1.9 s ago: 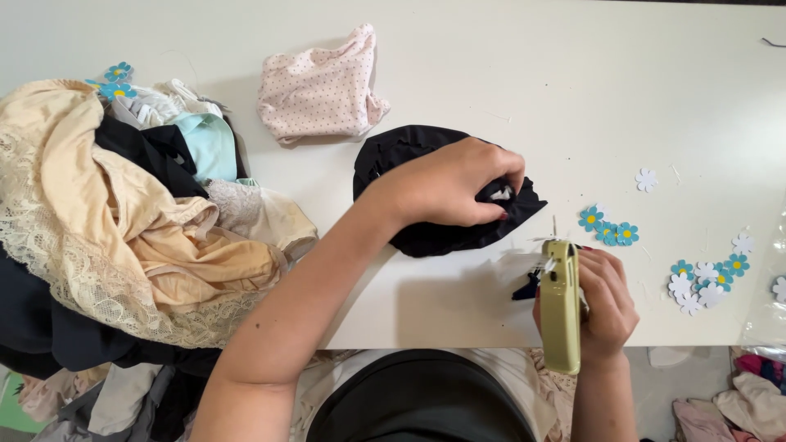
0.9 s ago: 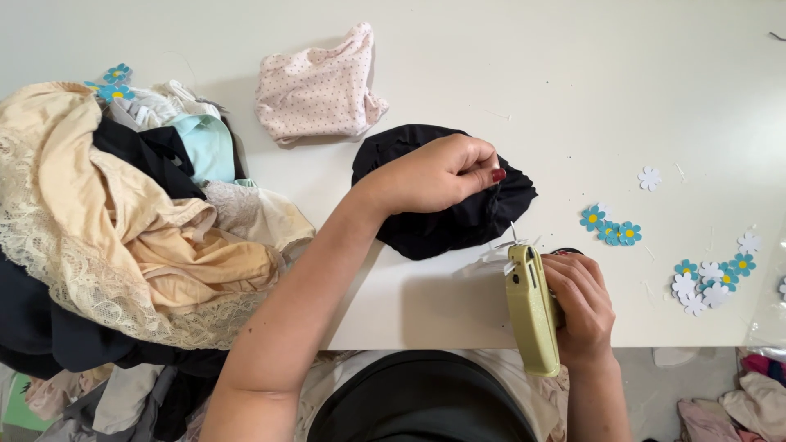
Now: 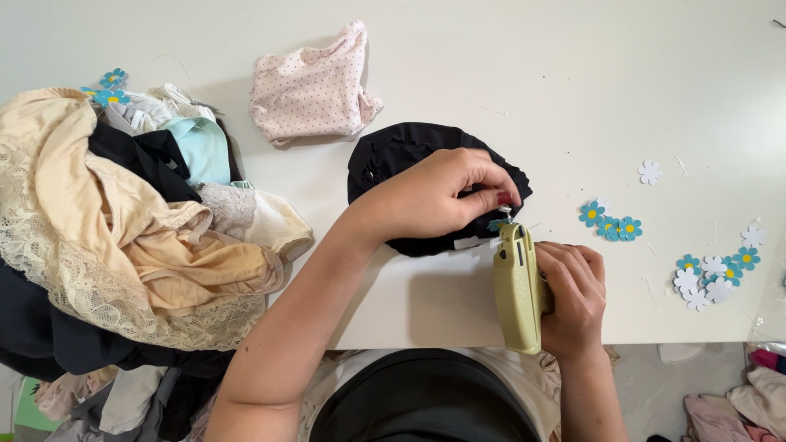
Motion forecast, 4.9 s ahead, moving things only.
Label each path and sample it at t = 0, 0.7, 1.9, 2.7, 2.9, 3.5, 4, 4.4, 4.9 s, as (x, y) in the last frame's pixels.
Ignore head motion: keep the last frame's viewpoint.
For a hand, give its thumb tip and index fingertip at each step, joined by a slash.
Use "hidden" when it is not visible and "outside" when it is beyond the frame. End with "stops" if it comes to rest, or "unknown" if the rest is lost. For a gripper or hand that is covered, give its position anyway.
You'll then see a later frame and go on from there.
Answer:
green tagging gun: (517, 286) (549, 293) (569, 301) (566, 302) (566, 305) (567, 293) (547, 287) (549, 287) (577, 258)
black underwear: (436, 184) (431, 176) (452, 189) (445, 184) stops
blue paper flower tag: (500, 221) (543, 217) (545, 228) (538, 237) (540, 242) (539, 227) (504, 225) (462, 213) (497, 220)
left hand: (506, 193)/(504, 214) (493, 206)/(563, 182) (521, 226)/(538, 197) (504, 227)/(511, 238) (510, 232)/(514, 238) (492, 227)/(518, 226) (474, 203)/(488, 198) (457, 188)/(469, 185) (498, 226)/(493, 197)
right hand: (517, 271)/(525, 257) (536, 272)/(546, 256) (542, 271)/(541, 261) (525, 286)/(535, 286) (527, 284)/(543, 296) (533, 277)/(538, 280) (527, 269)/(529, 268) (527, 270)/(531, 271) (533, 255)/(534, 240)

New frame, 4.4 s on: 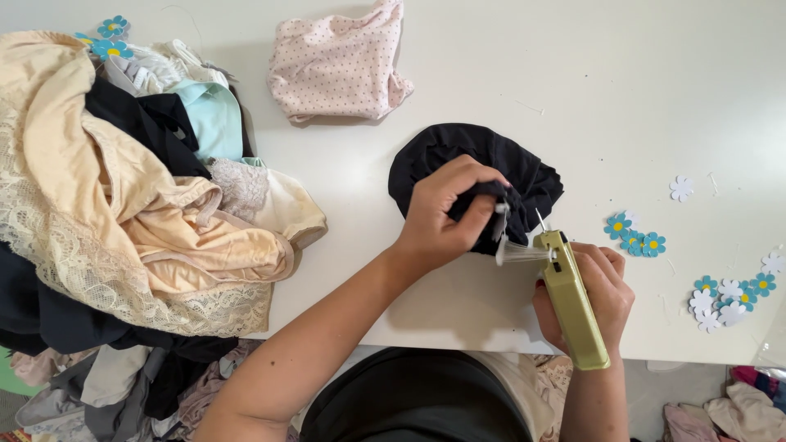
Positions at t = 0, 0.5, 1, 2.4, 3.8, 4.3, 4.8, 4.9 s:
green tagging gun: (570, 298) (603, 272) (570, 288) (607, 319) (611, 314) stops
black underwear: (474, 182) (476, 181) (473, 183) hidden (205, 133) stops
pink polka-dot underwear: (336, 65) (336, 65) (336, 65) (336, 65) (439, 153) (554, 221) (471, 201) (461, 199)
blue paper flower tag: (501, 219) (539, 230) (532, 220) hidden (197, 33) stops
left hand: (493, 189)/(507, 187) (532, 234)/(531, 202) (508, 200)/(503, 207) unknown
right hand: (548, 278)/(553, 280) (555, 263)/(559, 248) (532, 267)/(541, 251) (567, 279)/(578, 262) (573, 276)/(582, 259) (574, 277)/(583, 259) (562, 268)/(583, 258) (563, 270)/(587, 258)

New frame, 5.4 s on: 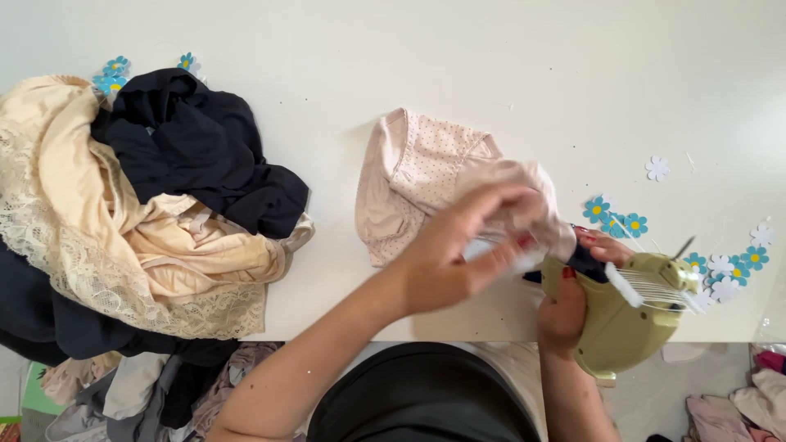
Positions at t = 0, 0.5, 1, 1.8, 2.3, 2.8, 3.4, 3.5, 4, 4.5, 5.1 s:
green tagging gun: (629, 309) (631, 302) (632, 300) (643, 308) (709, 336) (727, 347) (719, 336) (714, 334) (687, 316) (575, 263) (569, 252)
pink polka-dot underwear: (448, 184) (458, 182) (459, 181) (470, 197) (459, 189) (448, 189) (440, 195) stops
blue paper flower tag: (597, 209) (597, 209) (597, 209) (597, 209) (597, 209) (597, 209) (605, 211) (605, 210) (594, 201) (550, 164) (557, 181)
left hand: (521, 249)/(532, 203) (448, 237)/(455, 214) (462, 207)/(454, 214) (443, 182)/(458, 149) (498, 195)/(526, 177) (566, 202)/(541, 206) (603, 220)/(590, 186) (598, 222)/(585, 188) (593, 211)/(590, 197) (545, 174)/(549, 166) (549, 184)/(554, 179)
right hand: (560, 257)/(585, 251) (565, 259)/(592, 248) (577, 255)/(591, 237) (578, 269)/(605, 257) (648, 287)/(683, 275) (666, 295)/(696, 292) (655, 288)/(683, 281) (653, 289)/(679, 280) (627, 274)/(651, 256) (562, 255)/(581, 237) (557, 253)/(576, 232)

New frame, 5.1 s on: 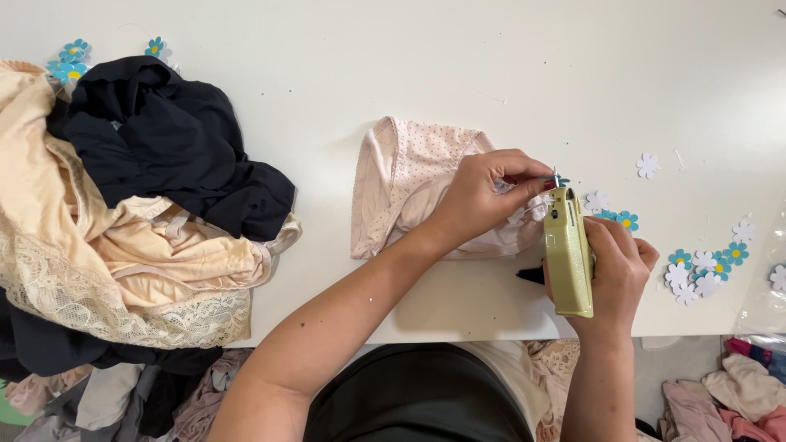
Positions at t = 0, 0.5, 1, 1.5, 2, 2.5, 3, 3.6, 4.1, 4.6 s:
green tagging gun: (566, 252) (632, 277) (591, 292) (558, 285) (561, 273) (568, 272) (584, 276) (590, 259) (576, 269) (576, 268)
blue paper flower tag: (556, 180) (642, 207) (609, 208) (575, 210) (541, 211) (549, 208) hidden hidden (552, 184) (561, 189)
left hand: (549, 184)/(554, 179) (521, 153)/(542, 141) (532, 209)/(527, 198) (528, 188)/(542, 182) (537, 195)/(555, 190) (544, 199)/(563, 185) (544, 206)/(569, 205) (559, 200)/(559, 184) (529, 165)/(526, 149) (546, 204)/(551, 160)
right hand: (554, 252)/(573, 231) (610, 245)/(625, 252) (581, 261)/(592, 256) (581, 249)/(565, 248) (583, 245)/(571, 243) (559, 253)/(577, 240) (575, 268)/(581, 272) (577, 258)/(584, 264) (560, 254)/(579, 238) (558, 253)/(580, 236)

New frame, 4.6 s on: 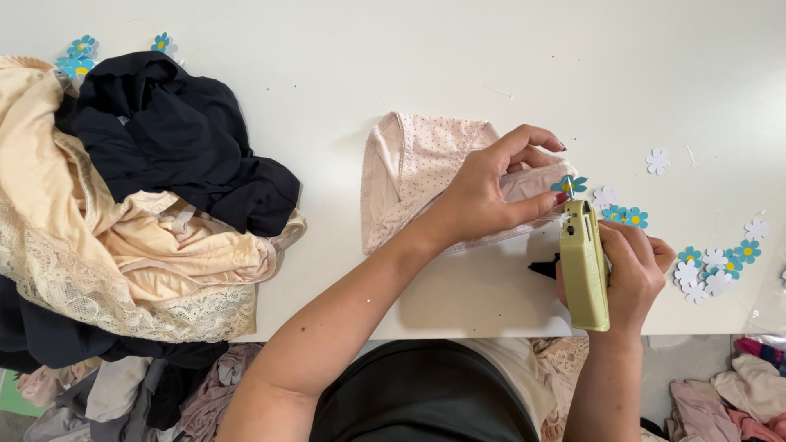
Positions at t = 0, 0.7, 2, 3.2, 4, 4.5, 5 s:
green tagging gun: (583, 265) (581, 280) (628, 304) (532, 222) (513, 241) (497, 234) (483, 227)
blue paper flower tag: (569, 184) (533, 152) hidden hidden hidden hidden hidden
bunch of pink, beige and black underwear: hidden hidden (749, 407) (749, 407) (749, 407) (725, 427) (703, 427)
left hand: (553, 199)/(559, 155) (521, 160)/(522, 143) unknown
right hand: (564, 249)/(588, 233) (580, 233)/(585, 237) (609, 265)/(625, 252) (531, 275)/(582, 221) outside (676, 417)/(743, 440) (680, 441)/(688, 435)

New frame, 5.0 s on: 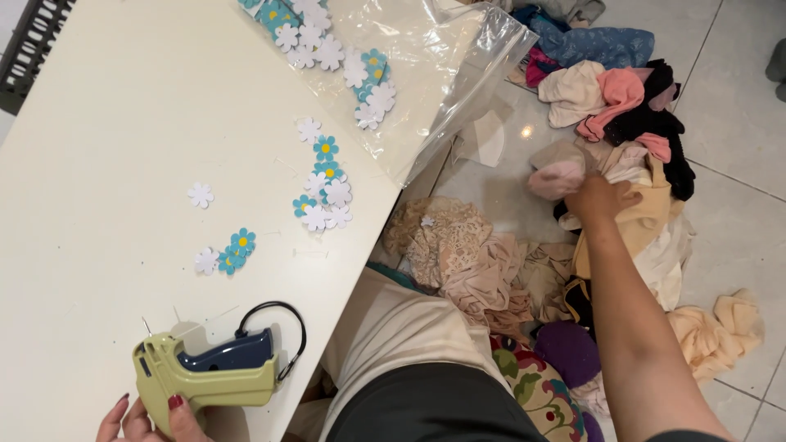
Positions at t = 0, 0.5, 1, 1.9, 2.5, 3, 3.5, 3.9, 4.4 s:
green tagging gun: (196, 376) (196, 380) (197, 378) (202, 372) (204, 370) (217, 381) (226, 404) (250, 409) (199, 424)
bunch of pink, beige and black underwear: (577, 172) (652, 126) (585, 240) (576, 180) (606, 151) (651, 105) (378, 317) outside outside
left hand: (178, 401)/(143, 394) (173, 407)/(123, 413) (177, 403)/(129, 412) (178, 397)/(140, 397) (178, 399)/(142, 395) (193, 406)/(147, 399) (212, 417)/(164, 407) (221, 409)/(179, 399) (189, 441)/(160, 417)
right hand: (579, 200)/(584, 183) (659, 134)/(653, 93) (592, 248)/(606, 246) (569, 193)/(595, 178) (563, 183)/(568, 178) (534, 146)/(533, 136) (222, 195)/(209, 169) outside outside

